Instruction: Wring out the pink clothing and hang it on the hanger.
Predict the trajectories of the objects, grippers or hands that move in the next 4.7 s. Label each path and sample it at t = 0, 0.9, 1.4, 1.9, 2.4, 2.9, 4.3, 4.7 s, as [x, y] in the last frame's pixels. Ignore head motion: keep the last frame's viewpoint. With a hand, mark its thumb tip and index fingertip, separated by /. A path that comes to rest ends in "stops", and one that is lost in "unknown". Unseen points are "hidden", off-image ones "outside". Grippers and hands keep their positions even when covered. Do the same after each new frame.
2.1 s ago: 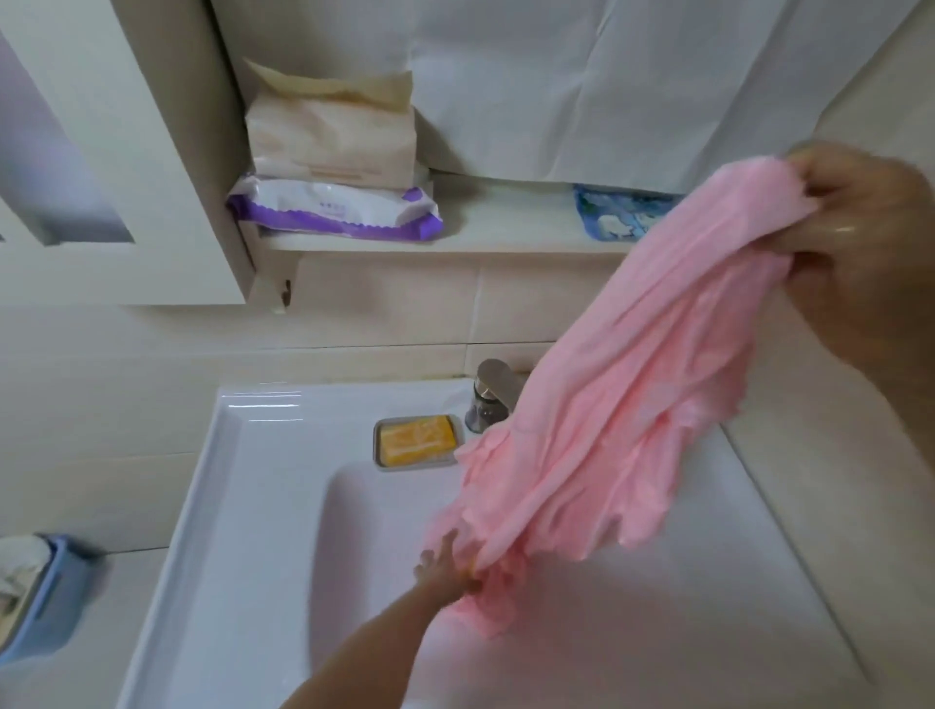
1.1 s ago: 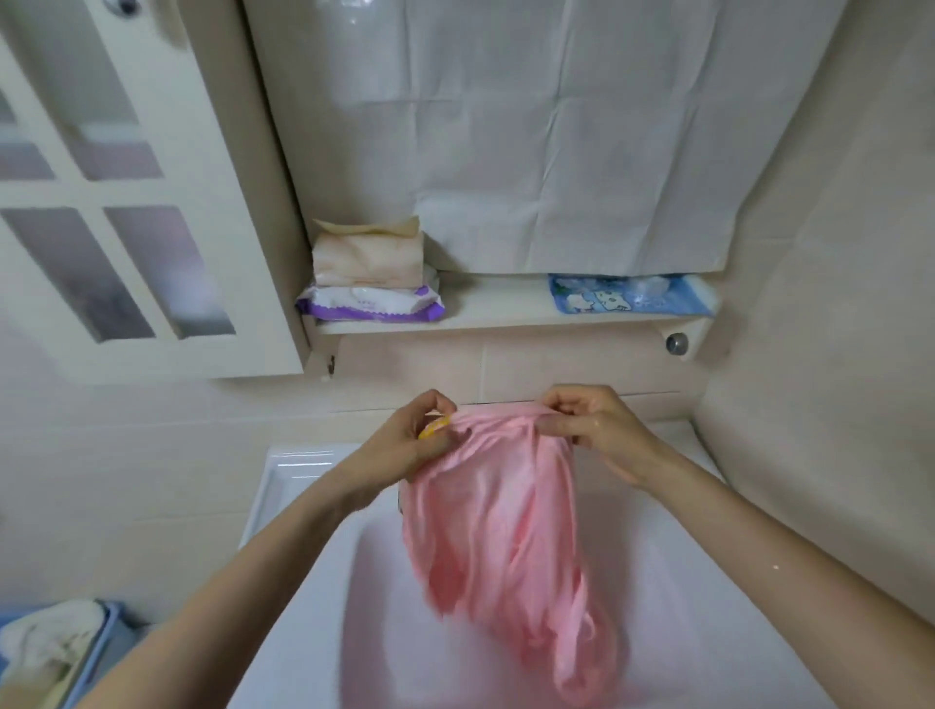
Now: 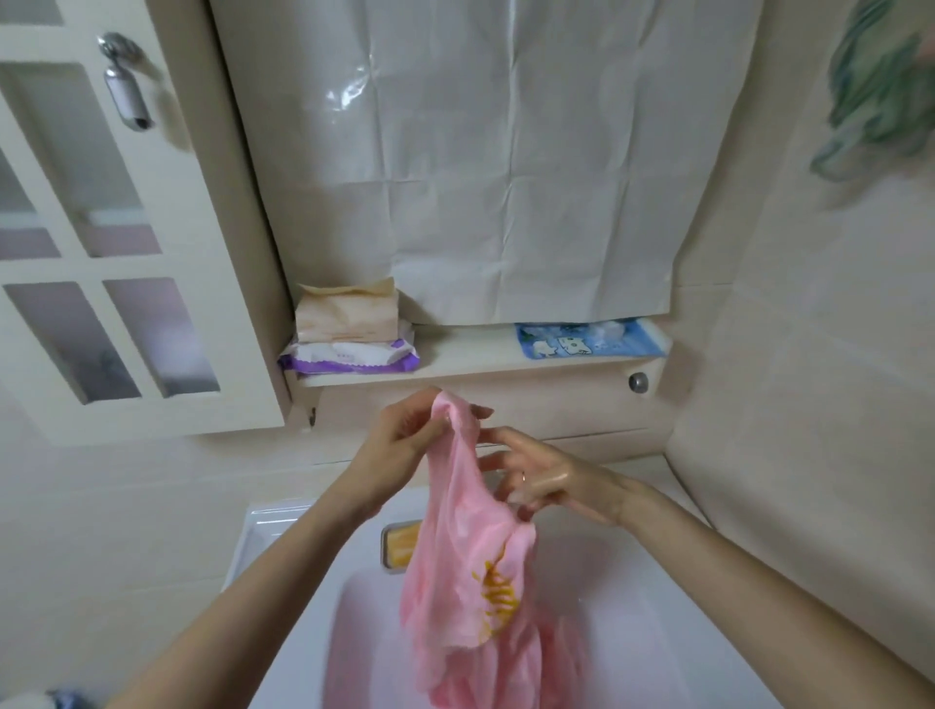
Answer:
pink garment: [475, 570] [501, 511] [473, 515] [485, 549] [485, 543] [498, 439] [478, 507] [481, 480]
left hand: [458, 405]/[474, 415] [412, 420]/[395, 437] [393, 318]/[386, 340] [396, 438]/[370, 437] [438, 391]/[444, 404] [543, 480]/[533, 458] [484, 505]/[445, 406] [527, 527]/[512, 490]
right hand: [505, 503]/[464, 448] [550, 332]/[571, 334] [570, 416]/[571, 400] [580, 411]/[588, 406] [546, 370]/[518, 341] [493, 269]/[470, 262] [497, 416]/[463, 382] [457, 344]/[448, 340]

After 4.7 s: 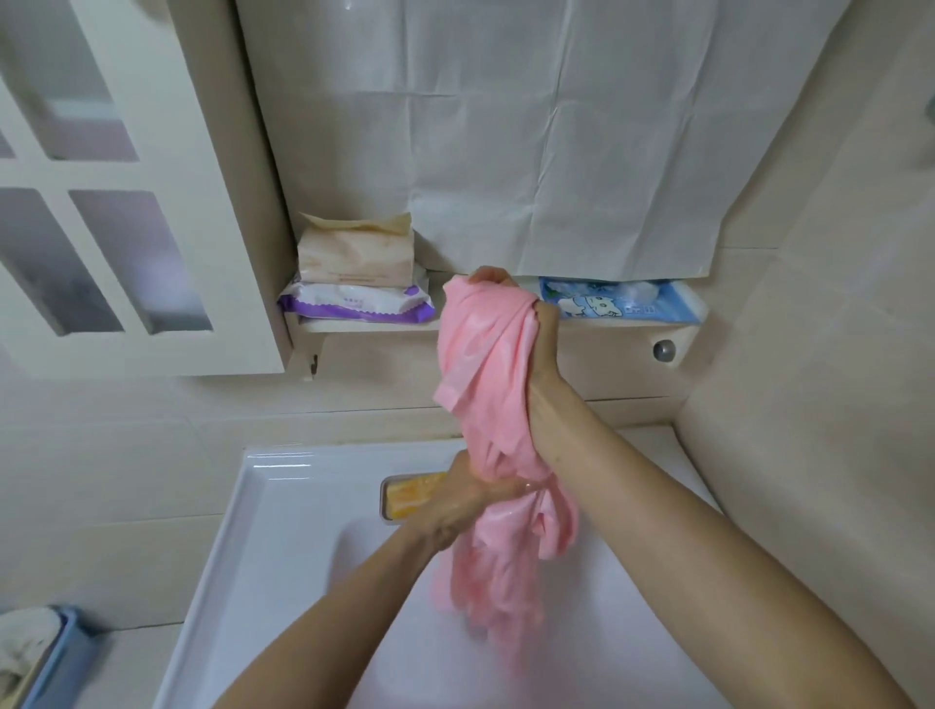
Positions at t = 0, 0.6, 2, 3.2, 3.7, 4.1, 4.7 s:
pink garment: [500, 446] [523, 456] [504, 457] [484, 503] [496, 509] [497, 510] [490, 528]
left hand: [543, 496]/[527, 456] [506, 514]/[508, 485] [480, 473]/[471, 462] [516, 487]/[523, 470] [515, 502]/[537, 464] [509, 502]/[505, 474] [539, 518]/[478, 394]
right hand: [486, 294]/[474, 289] [638, 309]/[620, 302] [541, 471]/[519, 439] [526, 424]/[513, 319] [491, 387]/[513, 376] [478, 375]/[485, 385] [492, 403]/[507, 406]

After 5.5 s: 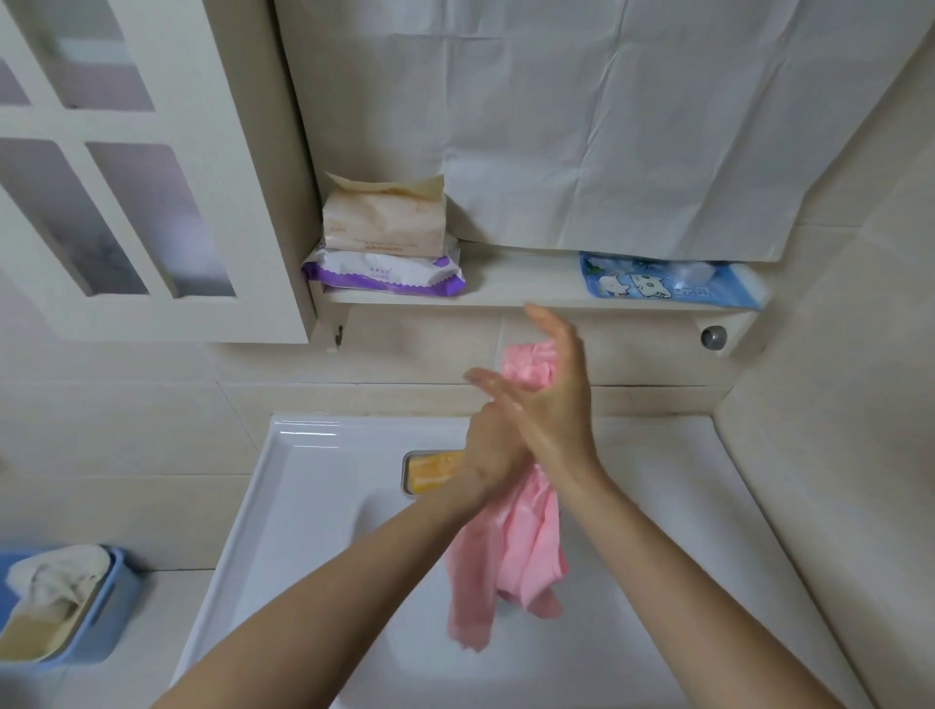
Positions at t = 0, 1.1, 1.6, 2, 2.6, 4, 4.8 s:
pink garment: [519, 512] [519, 496] [511, 500] [516, 492] [525, 473] [535, 387] [542, 385]
left hand: [541, 401]/[556, 404] [551, 450]/[561, 430] [554, 466]/[547, 438] [551, 445]/[547, 421] [570, 376]/[559, 389] [562, 476]/[545, 428] [519, 459]/[494, 430]
right hand: [467, 373]/[513, 317] [500, 334]/[520, 378] [498, 348]/[527, 374] [521, 333]/[486, 307] [496, 471]/[492, 456] [468, 374]/[471, 373] [498, 408]/[515, 409]

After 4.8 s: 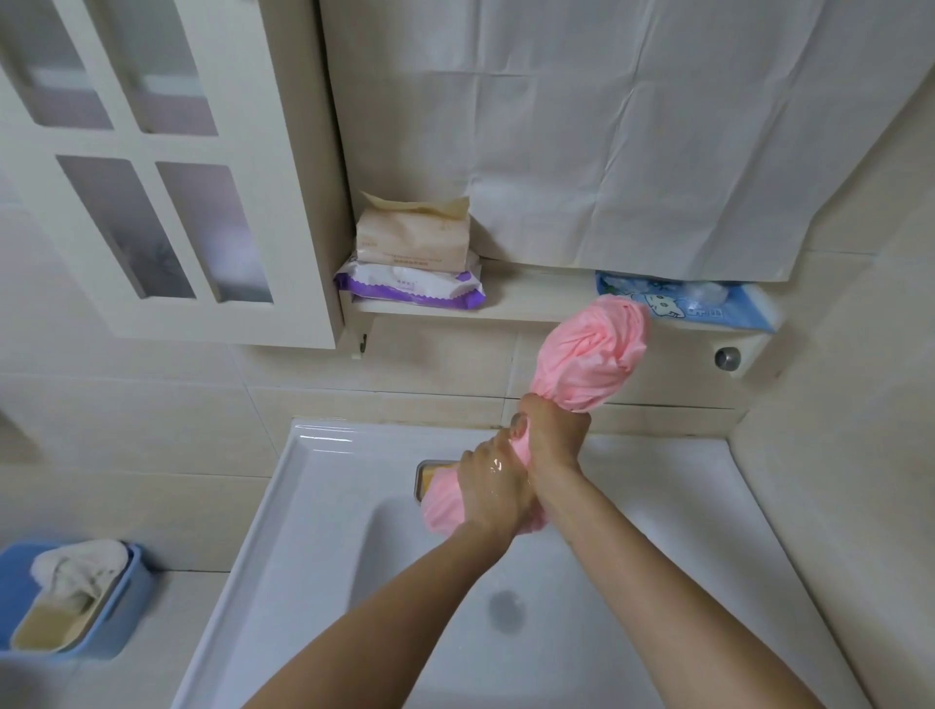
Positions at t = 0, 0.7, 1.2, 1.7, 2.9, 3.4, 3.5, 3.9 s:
pink garment: [555, 398] [565, 411] [560, 421] [566, 425] [573, 371] [575, 358] [578, 356] [566, 348]
left hand: [531, 469]/[507, 440] [562, 466]/[537, 406] [545, 463]/[544, 477] [545, 456]/[535, 461] [559, 415]/[532, 429] [549, 404]/[532, 423] [552, 402]/[534, 422] [538, 362]/[524, 384]
right hand: [512, 418]/[529, 420] [520, 411]/[535, 406] [506, 431]/[537, 441] [522, 431]/[552, 429] [483, 479]/[478, 458] unknown

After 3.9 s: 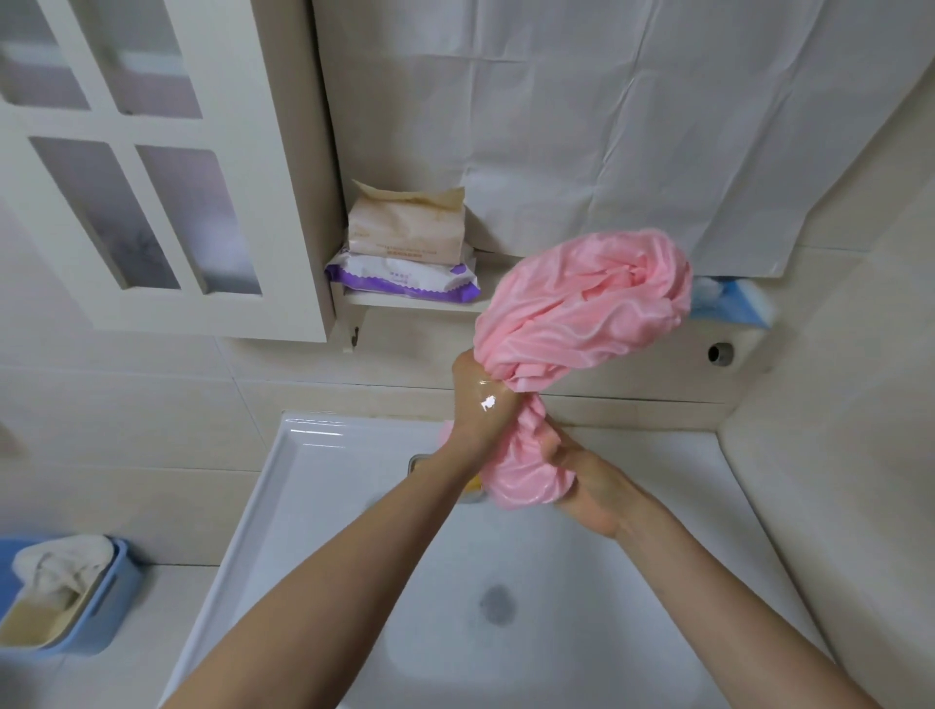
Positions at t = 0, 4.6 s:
pink garment: [562, 344] [557, 394]
right hand: [506, 455]/[492, 409] [463, 483]/[476, 474]

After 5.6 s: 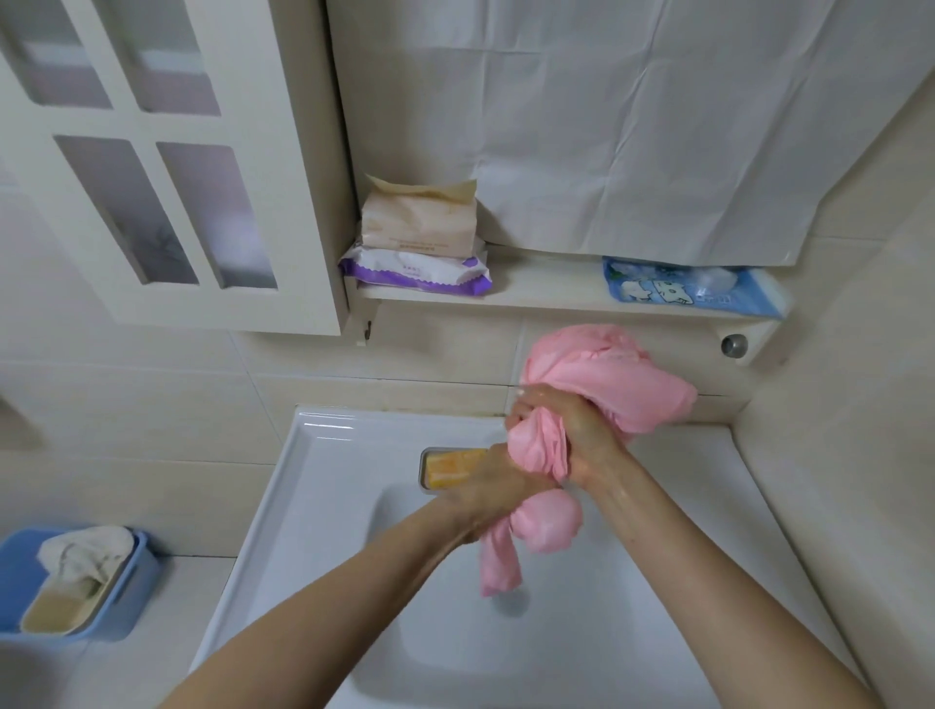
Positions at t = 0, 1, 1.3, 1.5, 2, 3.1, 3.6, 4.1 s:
pink garment: [570, 417] [557, 401] [531, 379] [533, 372] [581, 400] [574, 395] [562, 395] [518, 420]
left hand: [566, 489]/[556, 478] [549, 443]/[540, 443] [536, 400]/[535, 394] [533, 391]/[530, 394] [546, 432]/[542, 424] [567, 430]/[570, 392] [570, 431]/[565, 393] [503, 377]/[508, 363]
right hand: [511, 394]/[531, 398] [532, 393]/[545, 384] [513, 432]/[451, 472] [547, 386]/[479, 402] [484, 470]/[480, 450] [509, 477]/[527, 453] [511, 481]/[524, 453] [544, 460]/[559, 463]

